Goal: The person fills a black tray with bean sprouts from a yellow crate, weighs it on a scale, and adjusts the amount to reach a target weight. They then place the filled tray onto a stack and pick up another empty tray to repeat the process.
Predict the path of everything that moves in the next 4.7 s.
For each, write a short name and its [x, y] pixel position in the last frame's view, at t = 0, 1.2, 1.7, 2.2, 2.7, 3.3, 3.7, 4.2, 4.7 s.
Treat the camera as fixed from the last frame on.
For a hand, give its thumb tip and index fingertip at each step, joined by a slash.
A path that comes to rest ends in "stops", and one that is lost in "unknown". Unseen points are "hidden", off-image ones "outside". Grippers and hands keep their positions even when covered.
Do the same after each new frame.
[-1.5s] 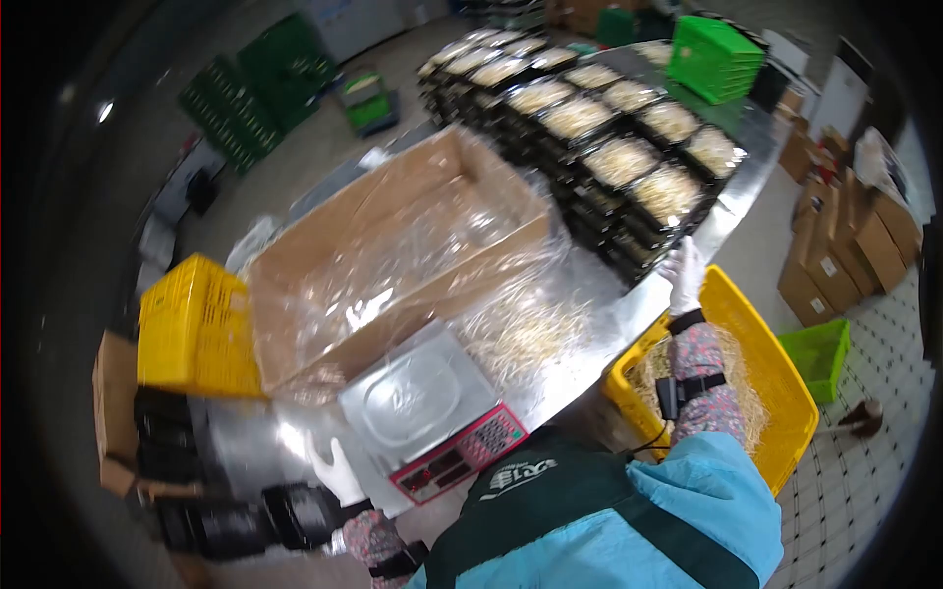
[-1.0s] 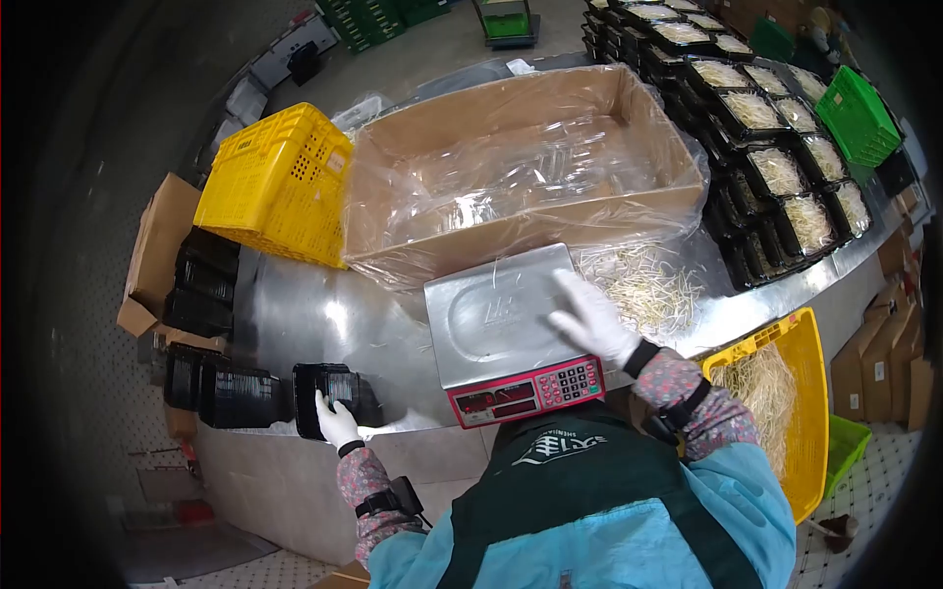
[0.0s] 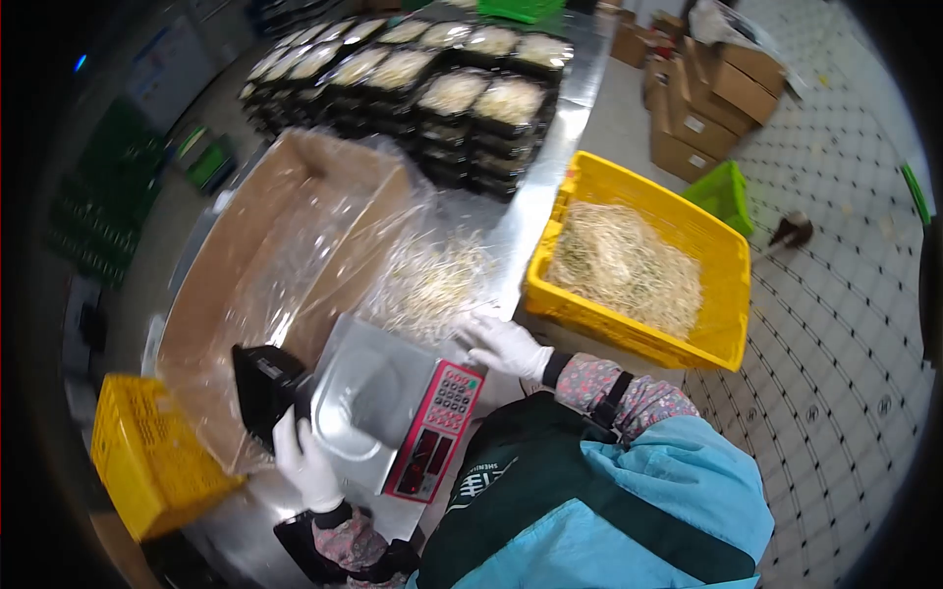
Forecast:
black plastic tray: [268, 390] [438, 260] stops
left hand: [302, 426]/[291, 408] [613, 264]/[622, 251] [602, 260]/[606, 245] [601, 246]/[603, 222] [607, 263]/[612, 236] [600, 251]/[601, 236] [621, 255]/[640, 226] [618, 254]/[630, 220] [615, 238]/[637, 232]
right hand: [475, 357]/[466, 324] [656, 250]/[656, 238] [640, 262]/[641, 245] [621, 237]/[628, 221] [641, 275]/[646, 238] [667, 274]/[670, 261] [643, 251]/[643, 224] [648, 265]/[650, 227] [677, 237]/[675, 237]

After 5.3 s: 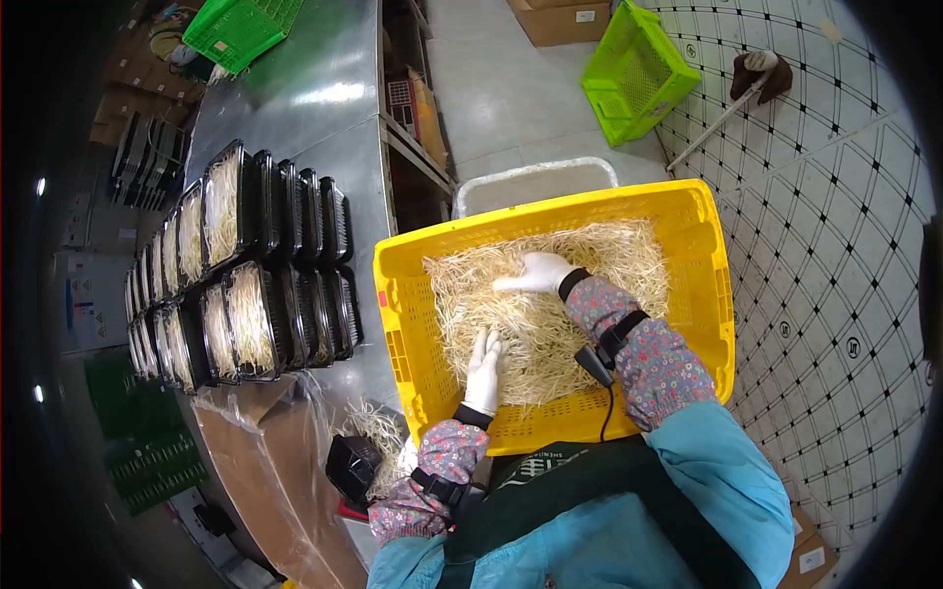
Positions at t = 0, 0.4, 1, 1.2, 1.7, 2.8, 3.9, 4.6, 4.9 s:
black plastic tray: [354, 465] [354, 465] [354, 465] [354, 465] [350, 458] [370, 579] [366, 584] [368, 570] [370, 571]
bunch of bean sprouts: [508, 312] [510, 333] [516, 311] [526, 314] [502, 353] [373, 584] [366, 584] [368, 568] [370, 571]
left hand: [494, 345]/[489, 330] [493, 348]/[494, 343] [323, 506]/[314, 514] [330, 500]/[328, 513] [355, 478]/[348, 478] [377, 586]/outside outside [372, 577]/[359, 573] outside
right hand: [498, 286]/[520, 262] [515, 359]/[507, 292] [528, 334]/[525, 279] [532, 338]/[526, 277] [517, 377]/[491, 311] [384, 575]/[362, 581] [342, 561]/[307, 549] [348, 545]/[343, 539] [328, 515]/[324, 507]

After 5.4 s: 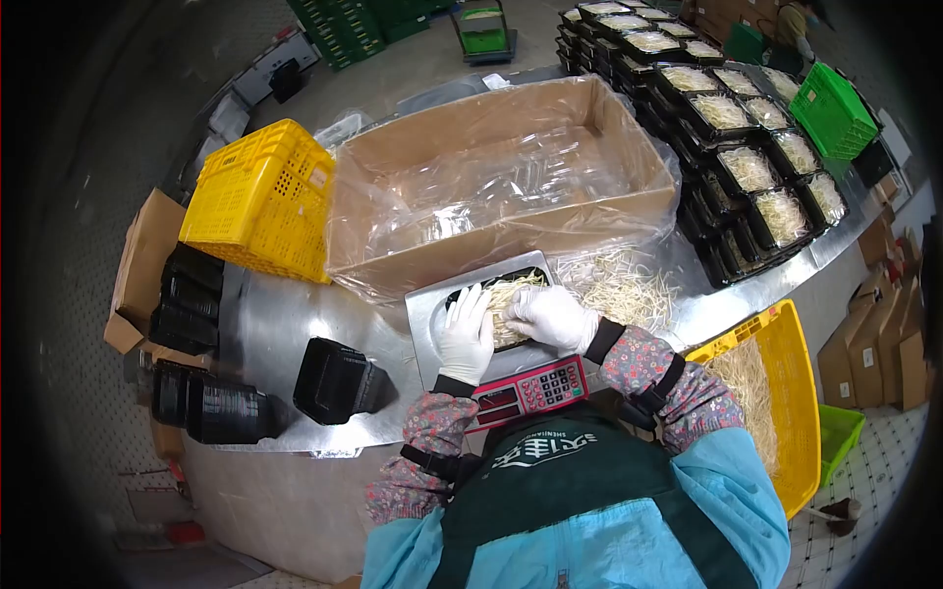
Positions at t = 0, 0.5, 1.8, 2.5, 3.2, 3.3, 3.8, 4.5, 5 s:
clear plastic lid: hidden hidden [524, 183] [506, 313] [493, 309] [493, 309] [483, 299] [488, 312] [493, 311]
left hand: [487, 317]/[487, 294] [495, 314]/[478, 281] [400, 366]/[386, 345] [469, 321]/[467, 301] [424, 304]/[425, 296] [412, 308]/[418, 296] [364, 332]/[374, 319] [414, 328]/[422, 319] [439, 306]/[440, 301]
right hand: [512, 329]/[506, 314] [581, 279]/[583, 249] [544, 200]/[541, 197] [547, 287]/[539, 277] [518, 256]/[518, 256] [514, 262]/[513, 261] [484, 273]/[479, 264] [527, 296]/[521, 248] [516, 269]/[518, 267]

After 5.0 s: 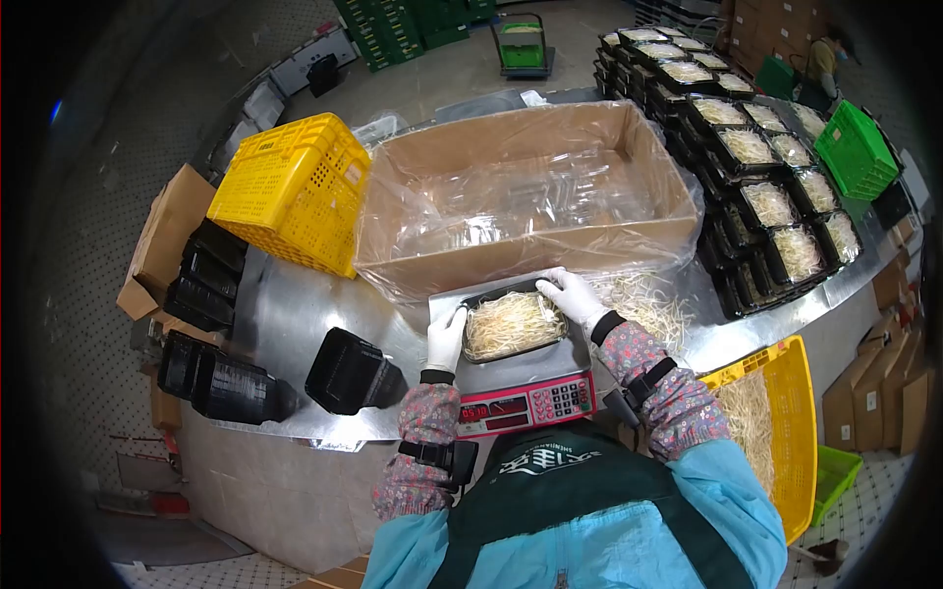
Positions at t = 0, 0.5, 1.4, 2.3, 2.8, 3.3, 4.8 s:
black plastic tray: [513, 322] [513, 325] [682, 306] [791, 252] stops
bunch of bean sprouts: [513, 322] [513, 326] [683, 306] [795, 248] stops
clear plastic lid: [513, 321] [513, 323] [682, 304] [795, 249] stops
black plastic tray: [340, 371] [340, 371] [340, 371] [340, 371] [316, 366] [645, 302] [696, 323]
left hand: [462, 310]/[463, 306] [465, 329]/[462, 329] [603, 318]/[602, 289] [367, 389]/[333, 382] [337, 386]/[330, 385] [618, 336]/[629, 328] [741, 425]/[760, 399]
right hand: [539, 282]/[542, 281] [550, 294]/[563, 301] [715, 291]/[713, 279] [792, 234]/[792, 221] [548, 354]/[541, 334] [610, 429]/[630, 396] [780, 489]/[788, 473]

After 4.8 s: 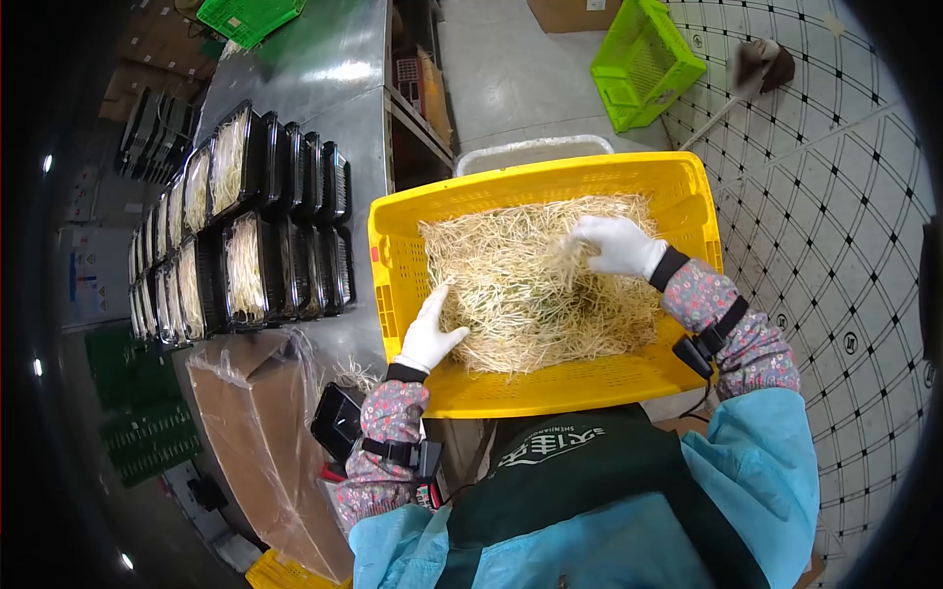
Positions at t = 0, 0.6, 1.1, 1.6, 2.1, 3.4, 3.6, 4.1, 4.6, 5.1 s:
left hand: [467, 332]/[444, 286] [507, 359]/[494, 314] [510, 363]/[505, 320] [487, 313]/[473, 267] [467, 311]/[460, 272] [487, 245]/[485, 234] [512, 289]/[497, 259] [504, 325]/[495, 285] [509, 324]/[503, 283] [512, 346]/[497, 280]
right hand: [591, 263]/[567, 246] [534, 348]/[530, 303] [557, 348]/[546, 308] [589, 292]/[590, 247] [607, 280]/[598, 248] [530, 232]/[525, 218] [521, 281]/[524, 249] [558, 301]/[540, 261] [526, 251]/[516, 207] [556, 341]/[537, 277]

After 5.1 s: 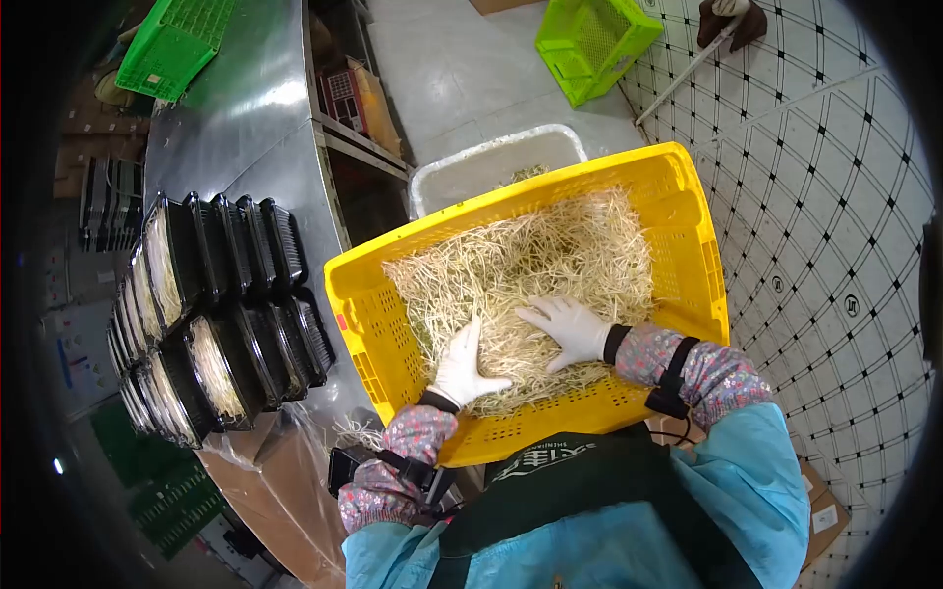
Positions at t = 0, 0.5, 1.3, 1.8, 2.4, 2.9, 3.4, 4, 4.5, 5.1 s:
black plastic tray: [345, 468] [345, 468] [345, 468] [345, 468] [345, 468] [355, 468] [338, 506] [386, 556] stops
bunch of bean sprouts: [511, 339] [509, 308] [494, 304] [487, 338] [499, 330] [490, 316] [413, 426] [391, 588] [394, 585] [386, 578]
left hand: [507, 383]/[478, 317] [476, 359]/[454, 318] [469, 343]/[463, 337] [472, 351]/[470, 339] [320, 525]/[308, 526] [347, 501]/[354, 496] [331, 545]/[325, 542] [398, 586]/[386, 581] [398, 586]/[379, 587] [397, 586]/[381, 586]
right hand: [552, 369]/[520, 308] [558, 305]/[543, 264] [494, 268]/[511, 229] [504, 375]/[479, 312] [505, 368]/[490, 293] [511, 330]/[491, 269] [451, 437]/[386, 399] [395, 586]/outside [411, 588]/outside [372, 567]/[368, 563]

